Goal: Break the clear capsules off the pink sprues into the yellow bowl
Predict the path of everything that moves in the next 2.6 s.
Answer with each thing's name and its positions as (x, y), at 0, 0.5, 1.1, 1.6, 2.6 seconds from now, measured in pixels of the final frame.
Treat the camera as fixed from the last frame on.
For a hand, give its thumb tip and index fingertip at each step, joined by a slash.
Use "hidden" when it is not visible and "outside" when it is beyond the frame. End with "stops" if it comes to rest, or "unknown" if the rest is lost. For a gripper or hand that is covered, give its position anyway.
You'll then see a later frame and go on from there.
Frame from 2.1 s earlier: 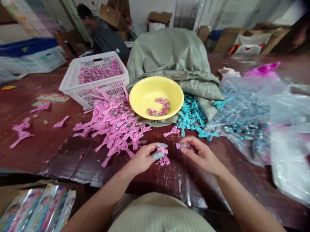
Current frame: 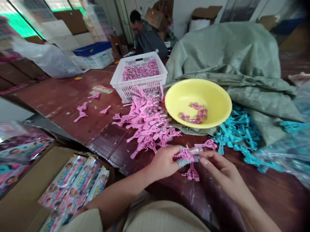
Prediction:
pink plastic sprue: (192, 172) (192, 172) (200, 172) (199, 167) (198, 162)
clear capsule with pink cap: hidden hidden (228, 163) (209, 168) (201, 152)
right hand: (202, 162)/(200, 157) (207, 154)/(206, 154) (225, 163)/(230, 163) (210, 174)/(204, 163) (235, 150)/(219, 150)

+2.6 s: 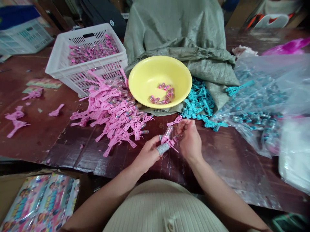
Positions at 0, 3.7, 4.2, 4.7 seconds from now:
bunch of pink sprues: hidden (54, 115) (65, 124) (62, 134)
left hand: (168, 145)/(169, 143) (56, 115)/(54, 109) (87, 137)/(81, 120) (76, 135)/(70, 133)

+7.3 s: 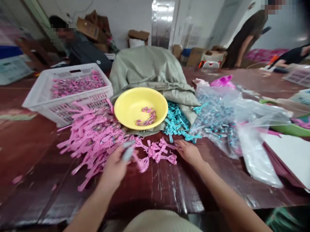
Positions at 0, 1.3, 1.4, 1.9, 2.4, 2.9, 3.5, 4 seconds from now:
pink plastic sprue: (141, 163) (169, 174) (172, 174) (171, 179) (163, 180) (155, 166) (155, 180) (154, 180)
clear capsule with pink cap: hidden (183, 164) (181, 169) (178, 176) (171, 178) (157, 158) (161, 172) (159, 171)
clear capsule with pink cap: hidden hidden hidden hidden hidden (171, 165) (166, 180) (165, 181)
left hand: (143, 149)/(141, 144) (171, 178)/(173, 180) (169, 179)/(171, 182) (163, 184)/(169, 185) (156, 185)/(163, 182) (162, 174)/(159, 168) (159, 184)/(159, 182) (161, 187)/(157, 186)
right hand: (176, 147)/(174, 143) (184, 172)/(180, 164) (184, 174)/(179, 165) (179, 180)/(175, 176) (173, 166)/(173, 164) (175, 167)/(170, 159) (167, 184)/(162, 179) (169, 186)/(163, 179)

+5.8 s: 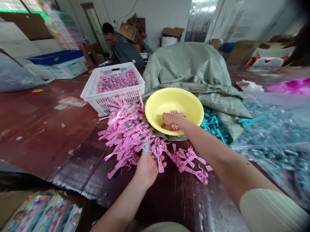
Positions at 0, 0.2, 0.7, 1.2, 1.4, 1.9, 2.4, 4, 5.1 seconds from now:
pink plastic sprue: (158, 152) (161, 154) (175, 169) (183, 172) (182, 174) (179, 174) (175, 176) hidden hidden
clear capsule with pink cap: hidden hidden (182, 165) (190, 168) (189, 170) (181, 165) (180, 169) hidden hidden
clear capsule with pink cap: hidden hidden hidden (204, 169) (200, 171) (192, 175) (188, 180) hidden hidden
left hand: (153, 146)/(157, 150) (167, 160)/(162, 158) (171, 172)/(175, 179) (178, 177)/(182, 183) (177, 179)/(184, 182) (185, 183)/(184, 176) (178, 185)/(177, 184) unknown

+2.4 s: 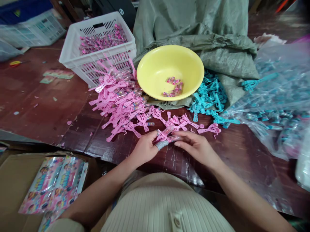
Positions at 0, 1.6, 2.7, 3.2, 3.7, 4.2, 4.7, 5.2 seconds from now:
pink plastic sprue: hidden hidden (177, 112) (191, 125) (186, 147) (175, 136) (166, 136) (162, 140)
clear capsule with pink cap: hidden hidden hidden hidden hidden (183, 131) (170, 129) (169, 134)
right hand: (175, 144)/(173, 134) (160, 89)/(162, 87) (182, 119)/(180, 114) (197, 133)/(190, 124) (196, 151)/(185, 143) (206, 137)/(200, 134) (178, 143)/(174, 132) (176, 146)/(173, 142)

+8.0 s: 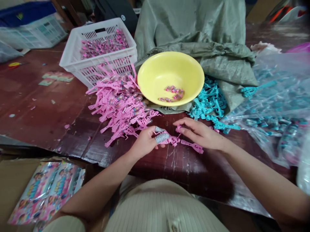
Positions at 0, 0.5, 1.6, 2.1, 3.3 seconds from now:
pink plastic sprue: (172, 140) (170, 139) (147, 123) (154, 128) hidden
clear capsule with pink cap: (181, 130) (176, 137) (151, 117) (159, 120) hidden
clear capsule with pink cap: hidden hidden (158, 93) (165, 128) hidden
left hand: (169, 137)/(166, 135) (163, 143)/(170, 142) (154, 129)/(153, 125) (157, 134)/(155, 134) (143, 108)/(148, 99)
right hand: (180, 131)/(175, 126) (175, 141)/(171, 137) (159, 96)/(159, 96) (163, 134)/(158, 129) (167, 99)/(166, 96)

